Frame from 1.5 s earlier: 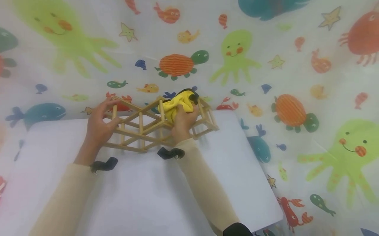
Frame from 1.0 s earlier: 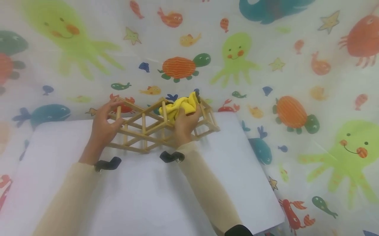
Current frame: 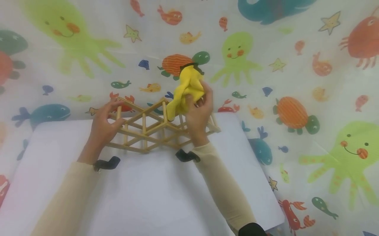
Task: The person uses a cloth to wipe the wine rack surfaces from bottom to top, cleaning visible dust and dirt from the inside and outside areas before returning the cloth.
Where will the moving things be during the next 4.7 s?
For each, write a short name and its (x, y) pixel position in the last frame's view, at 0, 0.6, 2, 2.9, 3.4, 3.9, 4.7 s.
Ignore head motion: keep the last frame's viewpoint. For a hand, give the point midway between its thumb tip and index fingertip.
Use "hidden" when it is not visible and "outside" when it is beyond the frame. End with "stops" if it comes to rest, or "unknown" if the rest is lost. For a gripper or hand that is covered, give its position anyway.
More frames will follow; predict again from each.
yellow cloth with dark trim: (187, 90) (163, 88) (131, 109) (131, 118) (133, 121) stops
right hand: (190, 87) (170, 79) (131, 108) (126, 113) (127, 115) (128, 113) (131, 116)

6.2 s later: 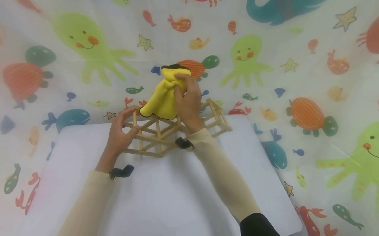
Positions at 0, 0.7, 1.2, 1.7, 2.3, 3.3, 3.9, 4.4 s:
yellow cloth with dark trim: (166, 94) (151, 116) (156, 114) (157, 110) (162, 110) (164, 113) (156, 112) (147, 101)
right hand: (171, 81) (150, 116) (156, 116) (152, 113) (156, 113) (159, 117) (153, 115) (148, 103)

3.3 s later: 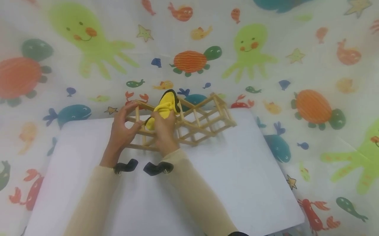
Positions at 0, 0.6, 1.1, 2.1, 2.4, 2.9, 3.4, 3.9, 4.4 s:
yellow cloth with dark trim: (165, 107) (157, 106) (147, 95) (101, 78) (107, 98) (112, 113) (115, 120) (114, 113) (109, 117)
left hand: (135, 112) (135, 113) (131, 108) (114, 133) (114, 135) stops
right hand: (159, 111) (154, 109) (148, 96) (106, 74) (105, 91) (111, 106) (113, 114) (115, 105) (110, 108)

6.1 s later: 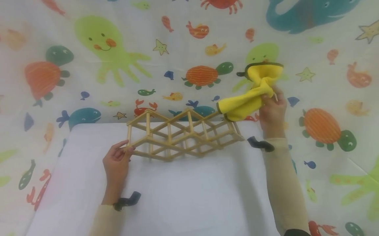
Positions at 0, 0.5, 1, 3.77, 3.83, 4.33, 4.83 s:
yellow cloth with dark trim: (255, 93) (260, 110) (240, 126) hidden hidden hidden (235, 144)
right hand: (263, 88) (266, 107) (245, 123) unknown

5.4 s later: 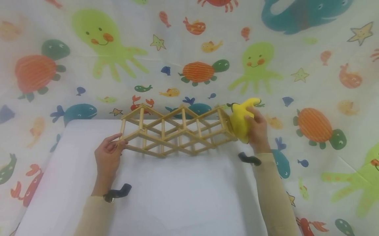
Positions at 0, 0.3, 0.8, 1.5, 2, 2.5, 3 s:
yellow cloth with dark trim: (242, 118) (237, 117) (233, 117) (239, 126) (242, 136) (232, 163) hidden
right hand: (244, 111) (236, 111) (233, 114) (242, 122) (244, 138) (242, 156) unknown

